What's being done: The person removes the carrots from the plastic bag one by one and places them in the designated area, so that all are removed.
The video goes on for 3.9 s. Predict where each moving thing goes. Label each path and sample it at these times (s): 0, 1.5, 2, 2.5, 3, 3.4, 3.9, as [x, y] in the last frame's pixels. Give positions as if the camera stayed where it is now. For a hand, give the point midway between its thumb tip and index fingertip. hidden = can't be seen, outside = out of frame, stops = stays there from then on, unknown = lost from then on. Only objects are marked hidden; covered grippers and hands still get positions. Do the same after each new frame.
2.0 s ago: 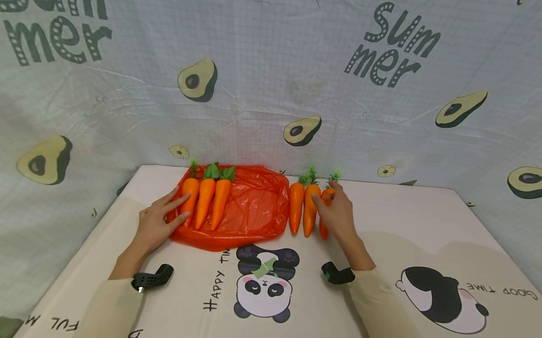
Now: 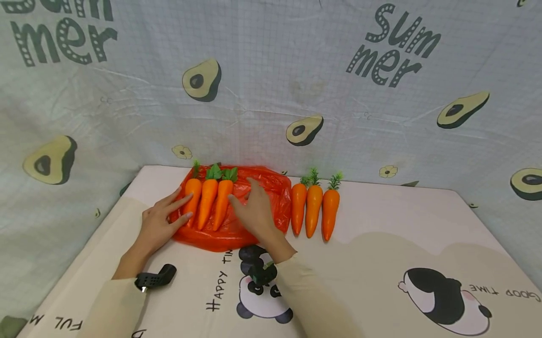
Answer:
orange toy carrot with jagged green leaves: [223, 201] [223, 201] [224, 199] [226, 199] [228, 195] [231, 190] [243, 191]
right hand: [235, 187] [221, 199] [220, 199] [224, 198] [227, 195] [230, 190] [242, 190]

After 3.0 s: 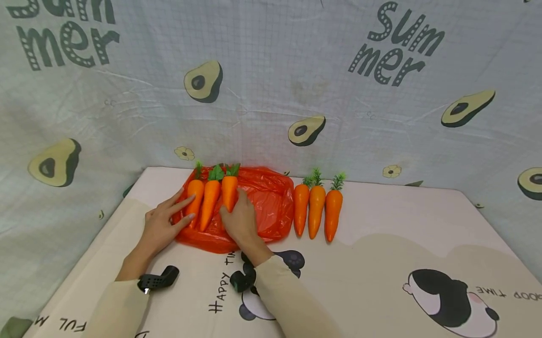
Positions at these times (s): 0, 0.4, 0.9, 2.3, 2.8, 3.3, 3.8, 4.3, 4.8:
orange toy carrot with jagged green leaves: [229, 196] [232, 191] [244, 192] [281, 188] [295, 188] [313, 189] [326, 189] [339, 193] [348, 199]
right hand: [228, 196] [231, 191] [243, 191] [280, 187] [294, 188] [312, 190] [326, 191] [338, 194] [348, 201]

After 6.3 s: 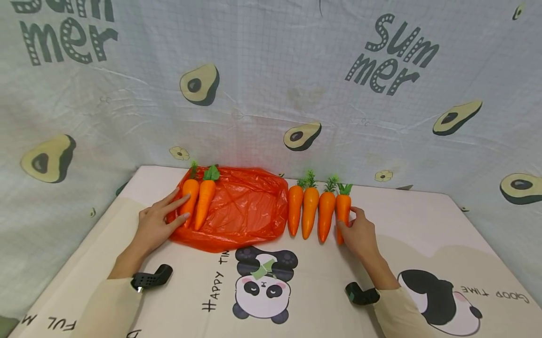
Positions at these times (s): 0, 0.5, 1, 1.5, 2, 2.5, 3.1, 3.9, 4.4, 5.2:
right hand: [343, 215] [340, 214] [344, 213] [343, 205] [328, 198] [306, 191] [282, 187] [247, 186] [231, 190] [205, 197]

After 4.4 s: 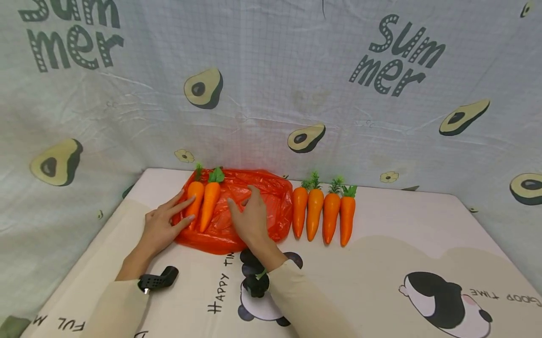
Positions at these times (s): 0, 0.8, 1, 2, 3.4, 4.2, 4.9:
orange toy carrot with broad green leaves: [210, 203] [210, 203] [210, 202] [210, 202] [230, 187] [268, 183] [306, 189]
right hand: [234, 193] [208, 200] [207, 201] [207, 204] [229, 188] [269, 184] [306, 191]

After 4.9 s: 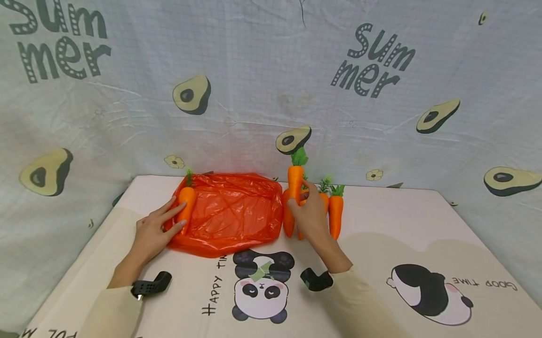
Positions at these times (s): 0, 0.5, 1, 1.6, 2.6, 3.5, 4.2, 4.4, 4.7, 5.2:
orange toy carrot with broad green leaves: [295, 189] [319, 192] [343, 197] [354, 205] [351, 213] stops
right hand: [295, 190] [319, 194] [343, 199] [354, 207] [352, 215] [354, 210] [335, 200] [324, 198] [305, 194] [278, 192]

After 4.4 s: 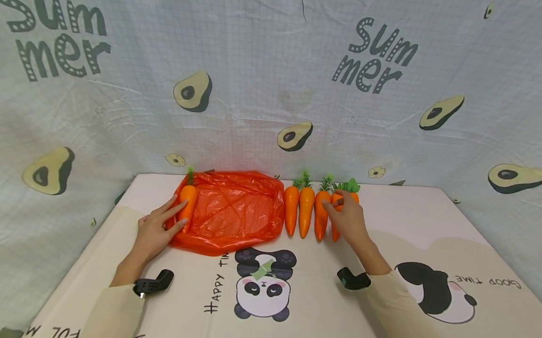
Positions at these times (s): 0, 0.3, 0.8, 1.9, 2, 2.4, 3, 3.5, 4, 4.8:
left hand: [183, 211] [183, 211] [179, 211] [176, 213] [176, 214] [174, 216] stops
right hand: [325, 196] [306, 192] [280, 191] [220, 193] [216, 194] [197, 200] [185, 206] [183, 208] [183, 209] [189, 203]

